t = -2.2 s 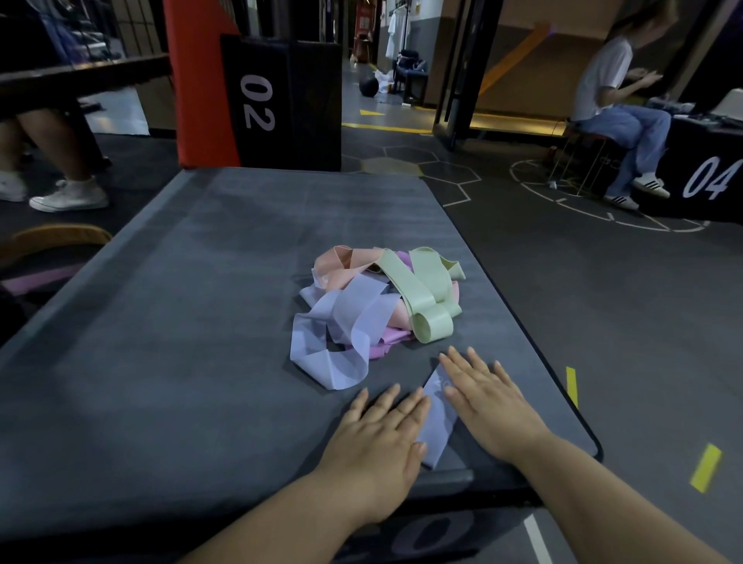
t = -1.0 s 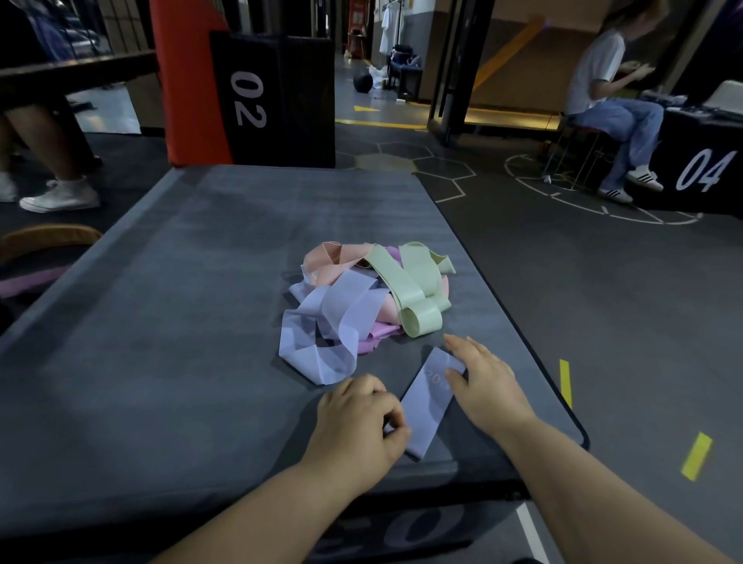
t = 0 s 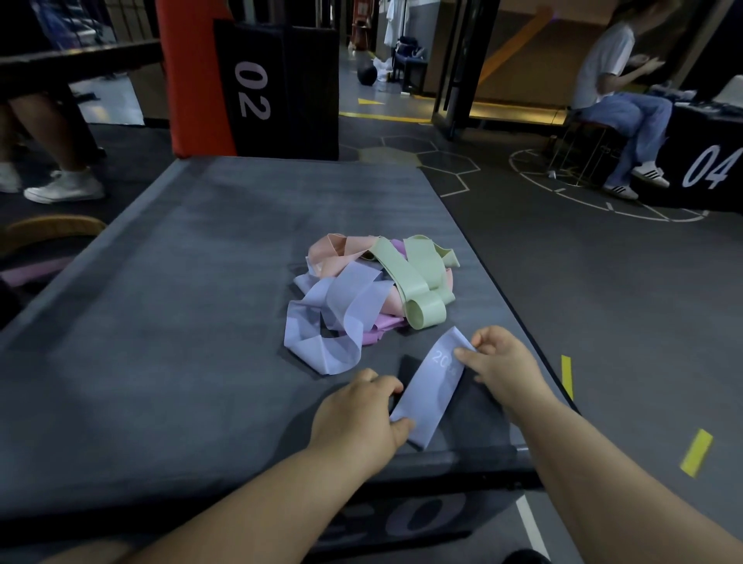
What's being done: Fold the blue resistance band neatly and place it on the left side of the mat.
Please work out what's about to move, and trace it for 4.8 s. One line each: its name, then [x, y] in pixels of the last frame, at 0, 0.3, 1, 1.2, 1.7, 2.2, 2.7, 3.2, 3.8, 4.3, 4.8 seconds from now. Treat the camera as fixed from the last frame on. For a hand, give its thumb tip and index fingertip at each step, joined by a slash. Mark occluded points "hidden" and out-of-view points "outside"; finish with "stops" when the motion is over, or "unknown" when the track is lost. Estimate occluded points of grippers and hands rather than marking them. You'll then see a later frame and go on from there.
blue resistance band: [432, 387] [434, 386] [322, 383] [230, 382] [28, 415] outside [19, 412] [24, 412] [30, 411] stops
left hand: [416, 408]/[405, 376] [415, 409]/[399, 401] [303, 422]/[279, 424] [214, 428]/[185, 437] outside outside outside outside [2, 437]/outside [7, 438]/outside [15, 400]/[7, 376]
right hand: [457, 350]/[472, 352] [456, 351]/[469, 350] [355, 334]/[362, 328] [268, 327]/[271, 319] [91, 357]/[85, 344] [63, 354]/[52, 347] [83, 354]/[66, 347] [77, 353]/[78, 335] [36, 383]/[47, 341] [42, 381]/[48, 343] [71, 365]/[70, 330]

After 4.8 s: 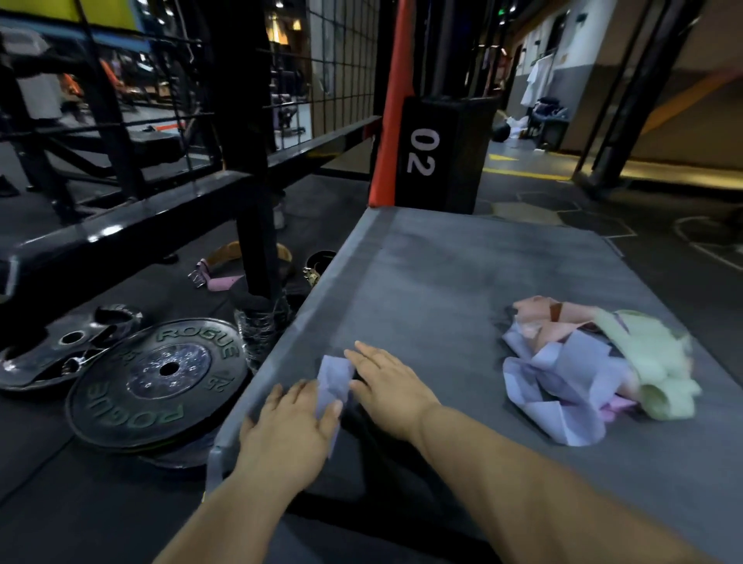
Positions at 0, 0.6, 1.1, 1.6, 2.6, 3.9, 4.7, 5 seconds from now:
blue resistance band: [563, 387] [563, 387] [584, 398] [640, 481] [642, 482] [668, 492] [683, 477] [648, 484]
left hand: [333, 397]/[314, 374] [568, 447]/[549, 398] [580, 426]/[556, 425] [607, 493]/[589, 473] [525, 452]/[541, 418] [611, 455]/[595, 458] [576, 439]/[573, 445] [523, 444]/[530, 448]
right hand: [353, 376]/[347, 346] [609, 434]/[611, 395] [636, 420]/[627, 408] [742, 490]/[721, 499] outside [738, 494]/[726, 493] outside [725, 451]/outside

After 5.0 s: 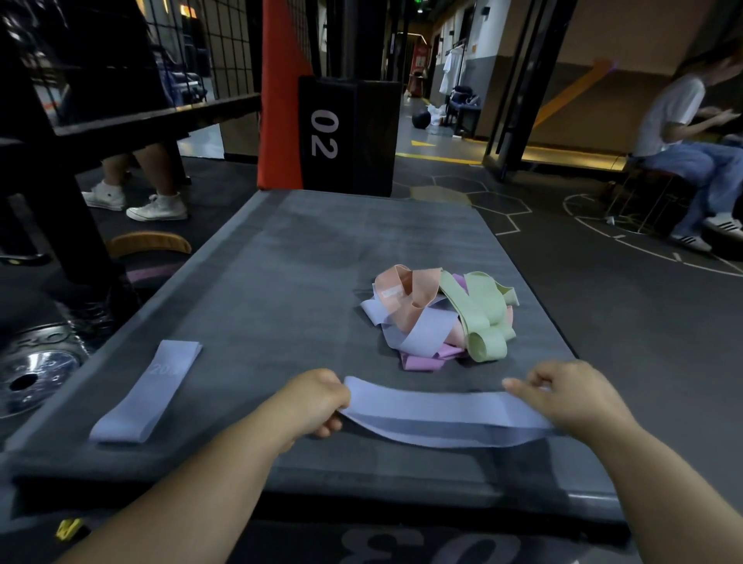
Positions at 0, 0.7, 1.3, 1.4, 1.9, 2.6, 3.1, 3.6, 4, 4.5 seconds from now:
blue resistance band: [445, 415] [432, 432] [434, 408] [432, 403] [414, 416] [417, 417] [428, 405] [449, 404] [442, 413] [437, 420]
left hand: [341, 398]/[344, 400] [333, 389]/[314, 395] [326, 391]/[317, 389] [322, 391]/[314, 393] [296, 399]/[292, 400] [372, 386]/[364, 385] [436, 430]/[423, 369] [410, 420]/[413, 371] [398, 431]/[400, 386] [402, 437]/[394, 403]
right hand: [503, 377]/[531, 397] [529, 461]/[534, 436] [529, 412]/[527, 404] [528, 407]/[524, 396] [510, 417]/[514, 402] [454, 405]/[455, 410] [437, 393]/[438, 399] [473, 383]/[469, 382] [481, 397]/[486, 392] [472, 409]/[483, 399]

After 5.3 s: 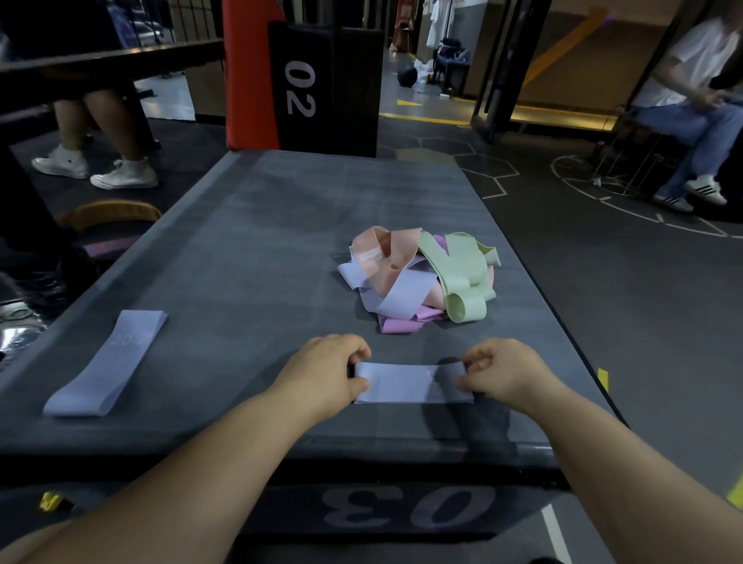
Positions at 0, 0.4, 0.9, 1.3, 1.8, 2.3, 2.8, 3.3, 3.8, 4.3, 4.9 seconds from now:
blue resistance band: [412, 383] [415, 377] [439, 370] [429, 372] [426, 379] [426, 379] [427, 375] [423, 375] [429, 372] [430, 367] [348, 365]
left hand: [366, 374]/[369, 351] [364, 375]/[366, 362] [420, 389]/[406, 388] [417, 386]/[401, 385] [411, 386]/[427, 353] [422, 402]/[425, 355] [425, 404]/[408, 385] [417, 384]/[394, 371] [417, 387]/[402, 358] [413, 384]/[395, 385] [324, 392]/[312, 399]
right hand: [459, 384]/[460, 365] [462, 372]/[460, 366] [465, 335]/[463, 334] [452, 334]/[438, 329] [432, 359]/[433, 337] [442, 365]/[432, 326] [463, 351]/[441, 329] [460, 350]/[447, 338] [465, 342]/[456, 329] [463, 333]/[458, 324] [389, 328]/[377, 317]

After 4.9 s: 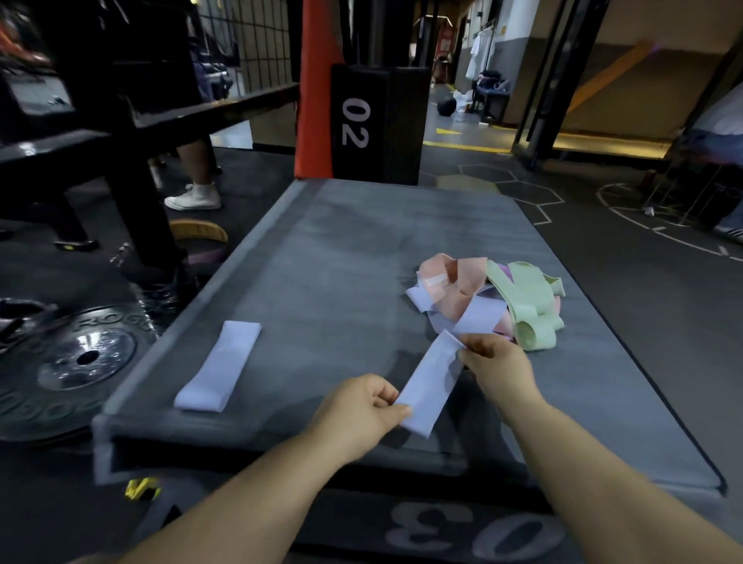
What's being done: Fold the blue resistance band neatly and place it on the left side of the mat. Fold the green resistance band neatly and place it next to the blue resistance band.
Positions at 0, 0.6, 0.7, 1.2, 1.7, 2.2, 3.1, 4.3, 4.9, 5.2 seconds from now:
blue resistance band: [430, 383] [259, 353] [238, 351] [211, 362] [210, 366] [212, 366] [219, 362] stops
left hand: [409, 406]/[398, 412] [237, 376]/[225, 381] [216, 371]/[206, 375] [189, 382]/[167, 387] [186, 376]/[180, 371] [183, 381]/[187, 368] [206, 379]/[204, 344] [267, 338]/[257, 323] [443, 383]/[434, 361] [509, 377]/[498, 359]
right hand: [462, 350]/[451, 339] [297, 319]/[287, 311] [281, 317]/[267, 311] [256, 321]/[239, 316] [251, 322]/[240, 314] [247, 323]/[241, 316] [227, 338]/[224, 315] [307, 363]/[304, 346] [529, 378]/[516, 367] [543, 358]/[553, 329]

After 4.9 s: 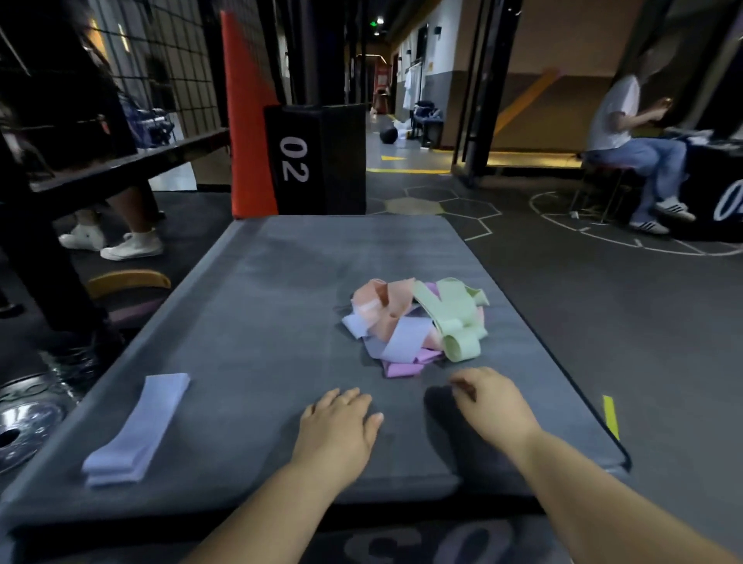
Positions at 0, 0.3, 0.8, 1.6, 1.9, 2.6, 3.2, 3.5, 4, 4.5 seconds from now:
green resistance band: [450, 322] [450, 322] [444, 334] [435, 384] [391, 417] [360, 425] [369, 422] [371, 416] [368, 417] [386, 401]
left hand: [378, 408]/[371, 387] [439, 392]/[431, 375] [449, 370]/[441, 361] [418, 404]/[416, 411] [354, 419]/[348, 425] [295, 428]/[304, 402] [303, 422]/[303, 418] [300, 417]/[298, 416] [294, 405]/[288, 405] [290, 399]/[289, 402]
right hand: [459, 390]/[449, 381] [470, 368]/[478, 340] [468, 356]/[468, 351] [461, 369]/[460, 369] [469, 375]/[470, 369] [444, 395]/[424, 380] [446, 403]/[449, 394] [439, 395]/[444, 390] [451, 418]/[446, 403] [474, 372]/[470, 367]

